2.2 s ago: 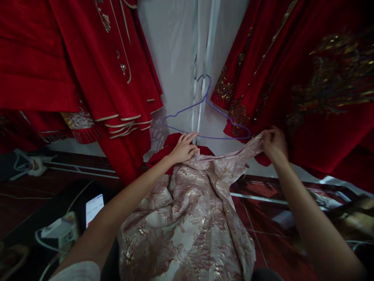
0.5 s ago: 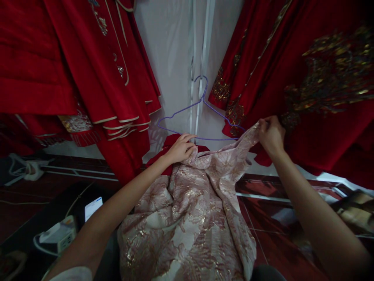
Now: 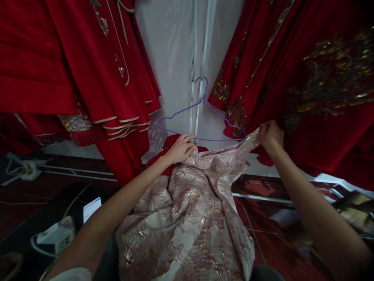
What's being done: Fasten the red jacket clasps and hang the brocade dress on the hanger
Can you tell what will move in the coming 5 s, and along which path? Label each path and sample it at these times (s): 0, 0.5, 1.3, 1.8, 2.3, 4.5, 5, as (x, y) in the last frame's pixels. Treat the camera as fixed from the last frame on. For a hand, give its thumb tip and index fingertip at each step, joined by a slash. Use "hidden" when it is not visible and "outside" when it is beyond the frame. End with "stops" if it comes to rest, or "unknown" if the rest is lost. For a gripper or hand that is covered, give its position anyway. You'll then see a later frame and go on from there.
short red jacket with clasps: (167, 149) (167, 149) (167, 149) (167, 149) (167, 149) (173, 140) (173, 140)
left hand: (195, 148)/(196, 150) (204, 148)/(205, 149) (161, 132)/(162, 134) (161, 133)/(162, 138) (176, 117)/(176, 121) (188, 124)/(185, 115) (187, 125)/(185, 112)
right hand: (262, 126)/(262, 126) (238, 116)/(238, 117) (240, 112)/(239, 115) (239, 111)/(239, 115) (236, 113)/(238, 118) unknown

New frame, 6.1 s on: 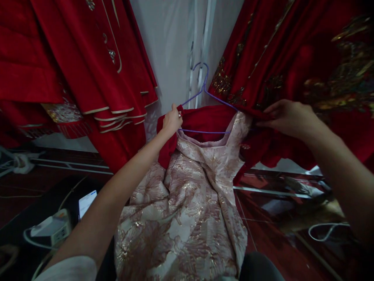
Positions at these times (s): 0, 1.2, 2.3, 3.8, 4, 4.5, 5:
short red jacket with clasps: (206, 125) (199, 131) (199, 130) (200, 132) (200, 132) (201, 135) (200, 137)
left hand: (178, 117)/(176, 109) (197, 141)/(199, 137) (201, 138)/(199, 136) (220, 161)/(212, 145) (224, 156)/(221, 148) (222, 156)/(222, 176) (199, 152)/(197, 147)
right hand: (259, 124)/(264, 115) (200, 134)/(204, 132) (202, 134)/(202, 132) (219, 133)/(219, 135) (217, 129)/(215, 131) (224, 127)/(220, 127) (198, 155)/(201, 149)

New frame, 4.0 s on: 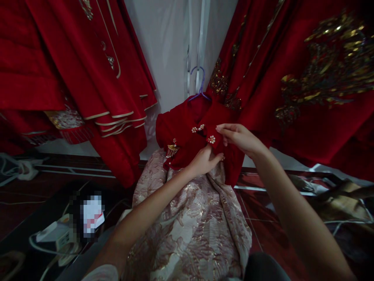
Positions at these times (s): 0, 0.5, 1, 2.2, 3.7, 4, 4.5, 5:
left hand: (224, 156)/(221, 148) (221, 157)/(222, 177) (199, 153)/(197, 148) (180, 144)/(179, 142) (186, 167)/(185, 164) stops
right hand: (215, 130)/(214, 132) (223, 128)/(219, 127) (199, 156)/(201, 150) (183, 143)/(184, 137) (192, 168)/(195, 166) (189, 165)/(190, 164) (190, 165)/(189, 164) (197, 162)/(195, 161)

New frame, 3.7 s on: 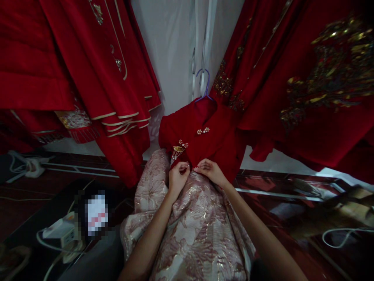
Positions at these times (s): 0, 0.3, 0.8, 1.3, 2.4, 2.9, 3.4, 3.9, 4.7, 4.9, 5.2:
short red jacket with clasps: (202, 139) (201, 139) (201, 139) (201, 139) (200, 140) (200, 140) (202, 141) (204, 140) (208, 141) stops
left hand: (189, 168)/(189, 165) (190, 168)/(188, 164) (189, 169)/(190, 166) (190, 170)/(189, 165) (189, 169)/(188, 168) (189, 169)/(188, 169) (182, 151)/(184, 150) (184, 146)/(185, 145) (207, 133)/(205, 131) (209, 132)/(207, 131) (208, 130)/(206, 130)
right hand: (196, 169)/(199, 167) (193, 166)/(194, 165) (194, 165)/(193, 165) (201, 163)/(199, 162) (195, 169)/(195, 168) (194, 170)/(194, 169) (203, 173)/(204, 172) (203, 173)/(204, 172) (214, 182)/(215, 178) (214, 183)/(211, 178) (213, 153)/(215, 155)

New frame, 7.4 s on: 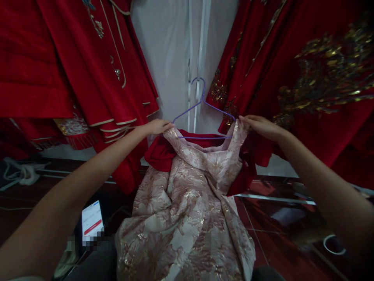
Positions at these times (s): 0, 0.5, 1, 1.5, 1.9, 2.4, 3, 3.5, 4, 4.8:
short red jacket with clasps: (196, 141) (163, 155) (163, 155) (163, 155) (163, 155) (163, 155) (163, 155) (163, 155) (163, 155) (163, 158)
left hand: (174, 126)/(170, 130) (161, 139)/(160, 142) (202, 145)/(201, 144) (200, 155)/(199, 152) (201, 156)/(199, 153) (211, 151)/(213, 147) (158, 137)/(158, 137) (158, 135)/(158, 135) (175, 114)/(176, 115) (172, 150)/(171, 142)
right hand: (240, 117)/(238, 125) (257, 135)/(260, 137) (240, 132)/(238, 130) (268, 126)/(268, 124) (269, 128)/(268, 126) (238, 114)/(237, 112) (234, 114)/(237, 118) (235, 114)/(237, 118) (234, 116)/(236, 121) (234, 117)/(235, 122)

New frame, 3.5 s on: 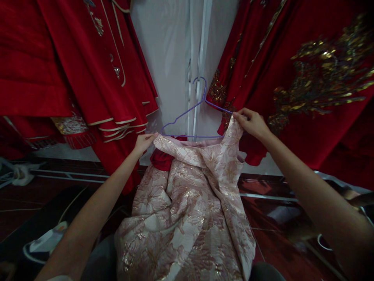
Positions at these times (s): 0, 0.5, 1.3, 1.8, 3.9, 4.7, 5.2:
short red jacket with clasps: (162, 158) (162, 158) (163, 158) (161, 137) (174, 138) (197, 129) (199, 132)
left hand: (158, 135)/(158, 134) (175, 114)/(176, 115) (172, 150)/(170, 141) (160, 101)/(157, 107) (181, 122)/(179, 126) (183, 123)/(179, 126) (191, 134)/(190, 132)
right hand: (235, 114)/(236, 118) (233, 116)/(235, 121) (233, 117)/(234, 122) (230, 119)/(234, 124) (201, 130)/(203, 128) (256, 119)/(253, 113) (219, 133)/(225, 129)

